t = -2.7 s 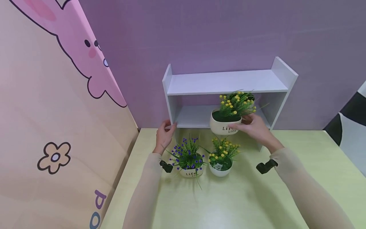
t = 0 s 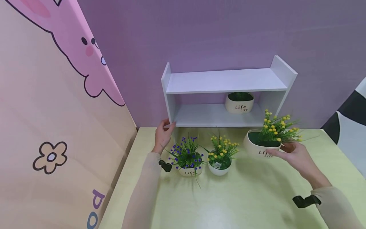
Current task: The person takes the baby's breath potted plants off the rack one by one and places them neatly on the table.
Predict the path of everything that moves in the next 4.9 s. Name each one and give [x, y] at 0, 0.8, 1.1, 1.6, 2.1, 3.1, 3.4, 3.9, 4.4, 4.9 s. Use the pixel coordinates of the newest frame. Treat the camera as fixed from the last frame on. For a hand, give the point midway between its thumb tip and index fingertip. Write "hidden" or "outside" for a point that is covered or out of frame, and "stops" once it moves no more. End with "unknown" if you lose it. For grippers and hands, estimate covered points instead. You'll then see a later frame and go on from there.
yellow baby's breath in oval cream pot: [265, 139] [262, 151] [256, 158] [253, 161] stops
right hand: [276, 142] [270, 155] [266, 160] [263, 164] [262, 166] [274, 160] [275, 153] [280, 141] [276, 131] [271, 120]

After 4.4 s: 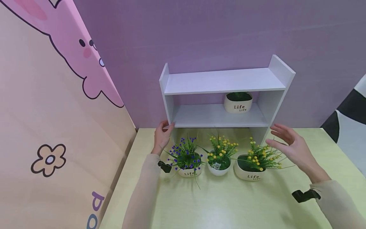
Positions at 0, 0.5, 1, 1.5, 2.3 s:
right hand: [275, 131] [270, 120] [262, 113] [257, 106] [249, 101]

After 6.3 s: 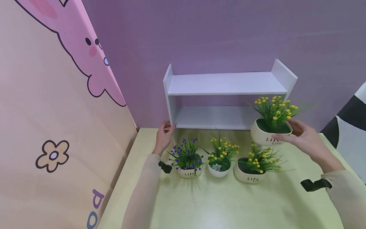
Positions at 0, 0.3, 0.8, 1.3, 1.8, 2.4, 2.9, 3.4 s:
yellow baby's breath in oval cream pot: [273, 125] [279, 127] [290, 128] [303, 130] [313, 140] [303, 158] [292, 167] [289, 170]
right hand: [285, 125] [292, 127] [305, 128] [318, 132] [326, 142] [319, 158] [309, 166] [305, 169]

